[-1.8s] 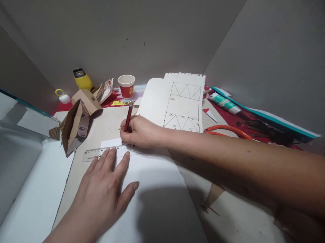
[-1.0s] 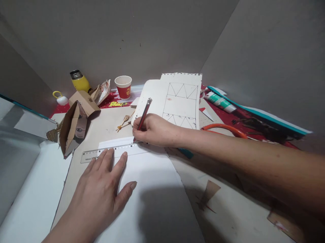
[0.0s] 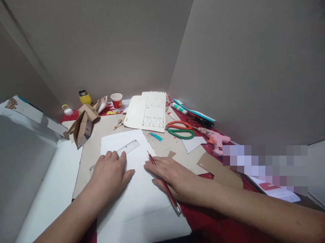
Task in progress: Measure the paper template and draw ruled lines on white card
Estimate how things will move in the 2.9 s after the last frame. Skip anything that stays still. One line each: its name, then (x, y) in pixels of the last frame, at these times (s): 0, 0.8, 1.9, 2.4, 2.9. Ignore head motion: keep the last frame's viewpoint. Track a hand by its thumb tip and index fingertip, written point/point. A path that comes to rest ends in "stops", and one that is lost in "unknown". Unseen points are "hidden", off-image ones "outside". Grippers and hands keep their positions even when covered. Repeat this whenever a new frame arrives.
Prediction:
red pencil: (164, 181) (163, 161) (163, 161) (161, 225) (158, 189)
left hand: (130, 168)/(124, 156) (107, 140)/(102, 141) (106, 141)/(101, 138) (121, 160)/(117, 160) (121, 162)/(116, 160)
right hand: (156, 180)/(145, 172) (152, 144)/(149, 134) (159, 184)/(163, 183) (178, 229)/(180, 227) (165, 185)/(162, 186)

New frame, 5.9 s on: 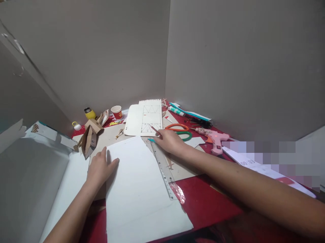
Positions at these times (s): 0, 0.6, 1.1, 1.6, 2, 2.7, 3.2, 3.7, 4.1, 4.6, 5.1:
red pencil: (157, 132) (148, 134) (142, 134) (146, 137) (149, 135) (149, 137) (148, 136) (161, 136) (163, 148) (167, 141) (154, 155)
clear plastic ruler: (164, 170) (175, 173) (175, 173) (175, 173) (175, 173) (175, 173) (175, 173) (175, 173) (175, 171) (169, 164) (143, 166)
white card sheet: (137, 186) (139, 185) (136, 185) (135, 181) (135, 177) (132, 172) (133, 171) (113, 167) (121, 184) (135, 182) (139, 180)
left hand: (119, 158)/(107, 147) (111, 154)/(109, 152) (110, 153)/(105, 150) unknown
right hand: (154, 140)/(156, 142) (141, 142)/(148, 140) (136, 145)/(140, 142) (138, 148)/(139, 145) (139, 146)/(139, 142) (140, 147)/(139, 145) (139, 147)/(140, 146) (155, 146)/(162, 148) (166, 160)/(164, 155) (157, 146)/(159, 149) (138, 152)/(144, 155)

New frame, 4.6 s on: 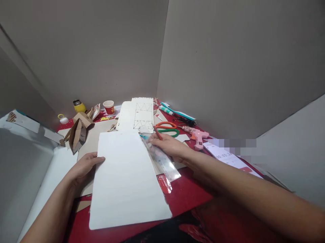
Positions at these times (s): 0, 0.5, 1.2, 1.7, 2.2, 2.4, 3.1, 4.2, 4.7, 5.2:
red pencil: (159, 136) (146, 149) (169, 119) (160, 113) (176, 107) (162, 129) (158, 150) (154, 146) stops
clear plastic ruler: (160, 157) (136, 159) (122, 144) (122, 139) (103, 121) (102, 118) (115, 142) (125, 140) (134, 139) (138, 139)
paper template with triangle pattern: (137, 115) (137, 115) (137, 115) (137, 114) (148, 103) (135, 121) (127, 143) stops
left hand: (110, 158)/(107, 161) (121, 150)/(114, 144) (125, 140)/(124, 137) (124, 134)/(122, 133) (103, 120)/(101, 117) (102, 120)/(101, 114) (119, 137)/(120, 134) (126, 138)/(124, 137) (133, 137)/(128, 130) (132, 135)/(128, 130)
right hand: (149, 141)/(150, 143) (130, 146)/(136, 148) (157, 117)/(157, 120) (151, 112)/(151, 114) (163, 109)/(167, 109) (150, 128)/(154, 127) (145, 147)/(144, 151) (143, 142)/(143, 144) (138, 142)/(138, 149) (138, 144)/(141, 144)

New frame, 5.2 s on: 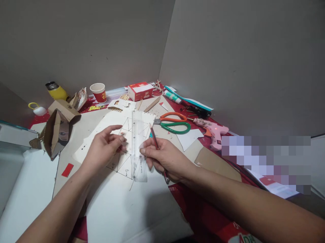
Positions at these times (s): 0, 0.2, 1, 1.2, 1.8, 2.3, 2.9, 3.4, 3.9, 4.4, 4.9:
red pencil: (159, 153) (157, 157) (154, 157) (154, 156) (152, 155) (140, 146) (154, 108) (171, 81) (147, 129) (142, 130) (155, 127)
clear plastic ruler: (139, 145) (134, 147) (128, 146) (129, 146) (127, 145) (72, 145) (99, 211) (113, 177) (116, 170) (116, 170) (117, 166)
paper template with triangle pattern: (122, 145) (122, 145) (122, 145) (122, 145) (122, 145) (128, 126) (123, 121) (142, 102) stops
left hand: (129, 137)/(123, 128) (127, 136)/(123, 132) (128, 140)/(127, 138) (128, 141)/(128, 138) (126, 138)/(126, 133) (68, 140)/(62, 127) (96, 202)/(94, 192) (107, 172)/(106, 169) (114, 164)/(112, 163) (121, 181)/(118, 160) (121, 176)/(121, 158)
right hand: (139, 150)/(142, 149) (136, 152)/(139, 151) (138, 158)/(136, 157) (139, 158)/(136, 156) (138, 157)/(135, 155) (136, 150)/(137, 141) (144, 120)/(146, 109) (163, 89)/(165, 89) (137, 120)/(139, 136) (136, 126)/(129, 126) (135, 130)/(128, 135)

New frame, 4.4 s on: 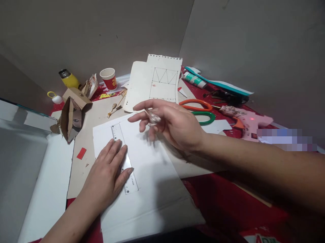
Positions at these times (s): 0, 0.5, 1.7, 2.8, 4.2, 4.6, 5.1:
red pencil: (152, 117) (168, 114) (184, 192) (190, 177) (202, 168) (201, 167) (232, 230)
clear plastic ruler: (124, 157) (126, 153) (126, 153) (123, 157) (127, 201) (137, 204) (139, 202)
left hand: (129, 167)/(127, 147) (129, 163)/(130, 146) (138, 175)/(130, 146) (134, 173)/(129, 150) (124, 223)/(139, 202) (137, 227)/(151, 205) outside/(146, 210)
right hand: (145, 112)/(138, 112) (144, 117)/(137, 123) (147, 191)/(148, 198) (150, 181)/(152, 186) (162, 164)/(158, 164) (161, 164)/(156, 164) (190, 195)/(171, 181)

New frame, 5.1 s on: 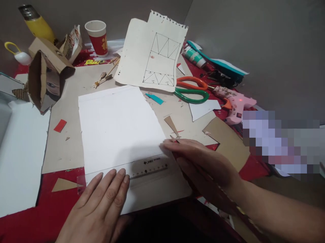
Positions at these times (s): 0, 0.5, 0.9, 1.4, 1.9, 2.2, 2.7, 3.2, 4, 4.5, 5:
red pencil: (216, 188) (181, 175) (173, 148) (171, 146) (187, 150) (157, 129) (157, 129) (156, 128) (176, 150) (176, 147) (178, 145)
clear plastic ruler: (124, 173) (113, 166) (111, 146) (114, 151) (119, 148) stops
white card sheet: (122, 143) (112, 141) (114, 127) stops
left hand: (126, 211)/(131, 181) (111, 202)/(116, 174) (113, 177)/(116, 151) (123, 182)/(123, 152) (125, 181)/(126, 152) (122, 181)/(124, 152) (125, 183)/(124, 153) (127, 182)/(126, 152) (125, 183)/(126, 151) (127, 182)/(125, 152) (128, 182)/(125, 152)
right hand: (177, 163)/(161, 150) (160, 156)/(147, 141) (156, 136)/(144, 125) (153, 135)/(138, 124) (170, 142)/(149, 127) (168, 145)/(146, 135) (169, 146)/(146, 132) (169, 145)/(146, 133) (165, 145)/(143, 127) (166, 141)/(140, 126) (164, 136)/(146, 126)

